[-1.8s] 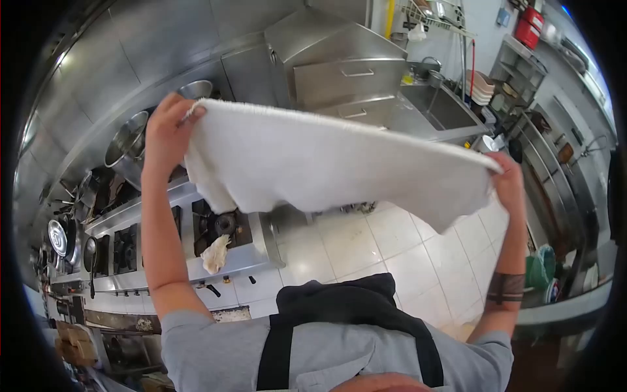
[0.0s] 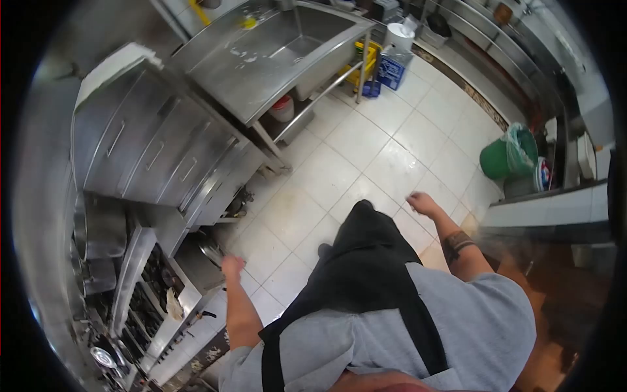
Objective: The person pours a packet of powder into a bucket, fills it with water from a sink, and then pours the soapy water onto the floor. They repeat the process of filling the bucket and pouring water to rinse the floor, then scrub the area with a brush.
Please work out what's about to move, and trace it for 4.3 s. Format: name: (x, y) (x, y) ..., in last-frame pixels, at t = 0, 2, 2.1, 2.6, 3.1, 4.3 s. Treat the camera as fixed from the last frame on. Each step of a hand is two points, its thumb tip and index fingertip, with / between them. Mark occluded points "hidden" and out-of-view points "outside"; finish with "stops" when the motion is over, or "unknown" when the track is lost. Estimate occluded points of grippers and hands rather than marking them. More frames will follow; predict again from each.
white plastic bucket: (399, 38) (399, 38) (399, 38) (399, 38) (399, 38) (430, 42)
clear plastic powder packet: hidden (407, 27) (407, 27) (407, 27) (406, 24) (445, 54)

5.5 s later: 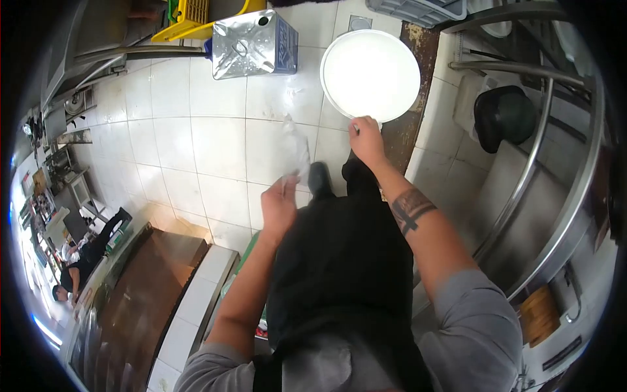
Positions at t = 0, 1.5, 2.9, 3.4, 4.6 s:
clear plastic powder packet: (292, 152) (379, 115) (375, 110) (378, 101) (336, 120)
left hand: (294, 177)/(295, 172) (353, 104)/(355, 105) (370, 95)/(373, 96) (376, 84)/(378, 82) (339, 146)/(342, 139)
right hand: (353, 127)/(356, 123) (417, 125)/(410, 122) (397, 123)/(393, 109) (404, 137)/(403, 126) (504, 348)/(508, 343)

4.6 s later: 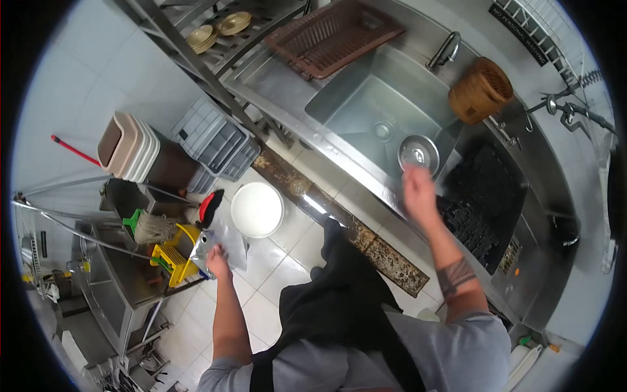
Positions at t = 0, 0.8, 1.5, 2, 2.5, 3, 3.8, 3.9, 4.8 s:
clear plastic powder packet: (228, 243) (212, 227) (187, 136) (195, 122) stops
small steel bowl: (418, 155) (418, 155) (418, 155) (418, 155) (418, 155) (418, 155) (407, 136) (419, 116) (557, 34)
left hand: (216, 246)/(221, 245) (200, 218)/(203, 219) (170, 126)/(171, 128) (301, 80)/(304, 70) (374, 117)/(378, 124) (427, 93)/(424, 100) (388, 133)/(387, 133) (382, 144)/(378, 143) (264, 315)/(262, 318)
right hand: (408, 176)/(407, 171) (431, 80)/(431, 81) (419, 78)/(416, 86) (418, 121)/(412, 124) (392, 114)/(390, 116) (387, 99)/(389, 98) (427, 144)/(428, 141) (441, 127)/(443, 125) unknown

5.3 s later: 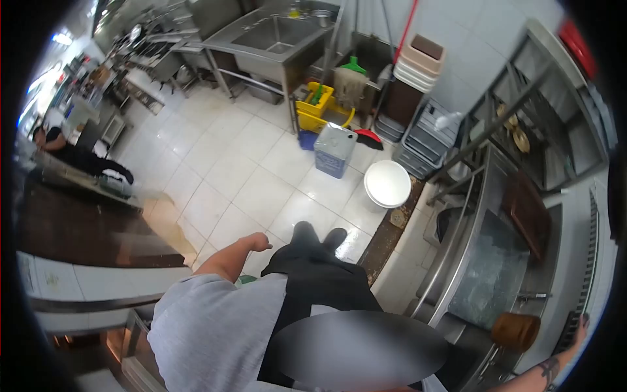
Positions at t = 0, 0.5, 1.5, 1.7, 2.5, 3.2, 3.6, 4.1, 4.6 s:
steel saucepan dipper: outside outside outside outside outside outside outside outside (341, 68)
left hand: (273, 246)/(265, 246) (247, 237)/(244, 238) (208, 180)/(207, 185) (196, 156)/(197, 160) (184, 120)/(186, 125) (216, 129)/(219, 136) (196, 110)/(198, 116) (206, 137)/(207, 141) (188, 129)/(189, 133)

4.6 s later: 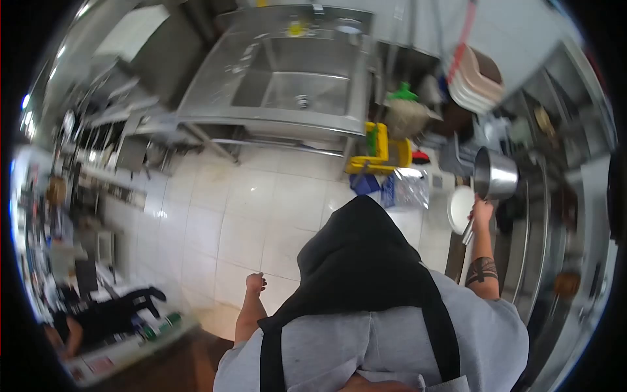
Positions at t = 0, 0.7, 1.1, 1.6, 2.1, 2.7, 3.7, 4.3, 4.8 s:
steel saucepan dipper: (495, 174) (471, 343) (509, 304) (568, 271) (549, 260) (574, 245) (589, 206) (557, 270) (554, 271)
left hand: (263, 273)/(264, 276) (384, 265)/(380, 266) (432, 274)/(427, 272) (465, 244)/(461, 245) (443, 332)/(438, 329) (460, 332)/(454, 330) (444, 370)/(441, 369) (437, 385)/(434, 385) (449, 368)/(443, 368)
right hand: (478, 193)/(478, 201) (450, 349)/(450, 348) (492, 314)/(494, 314) (557, 282)/(557, 286) (544, 262)/(545, 265) (571, 254)/(572, 258) (581, 232)/(580, 232) (550, 278)/(549, 279) (554, 276)/(555, 279)

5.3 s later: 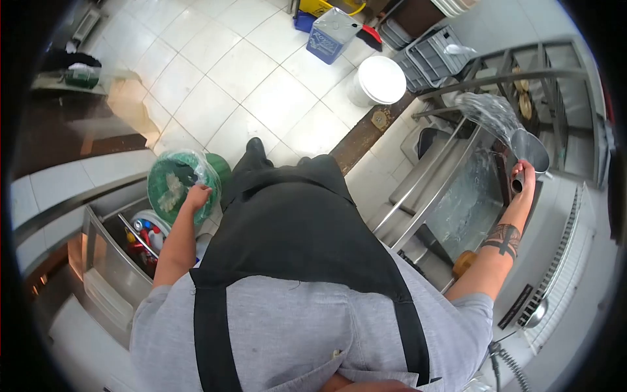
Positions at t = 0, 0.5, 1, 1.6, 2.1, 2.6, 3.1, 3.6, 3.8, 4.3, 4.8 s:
steel saucepan dipper: (528, 153) (557, 125) (467, 238) (486, 197) (532, 151) (552, 134) (455, 211) (492, 201) (522, 182) (525, 130) (522, 178)
left hand: (212, 189)/(211, 191) (212, 190)/(211, 193) (210, 181)/(208, 181) (227, 171)/(224, 171) (219, 187)/(217, 187) (218, 189)/(216, 190) (214, 188)/(210, 188) (231, 171)/(228, 170) (230, 175)/(227, 174) (216, 206)/(215, 208) (222, 180)/(220, 180)
right hand: (522, 157)/(524, 164) (537, 146)/(543, 148) (451, 235)/(448, 239) (483, 202)/(482, 207) (520, 154)/(520, 157) (525, 154)/(534, 158) (447, 207)/(444, 208) (486, 205)/(485, 210) (512, 186)/(512, 193) (512, 133)/(510, 134) (498, 187)/(506, 191)

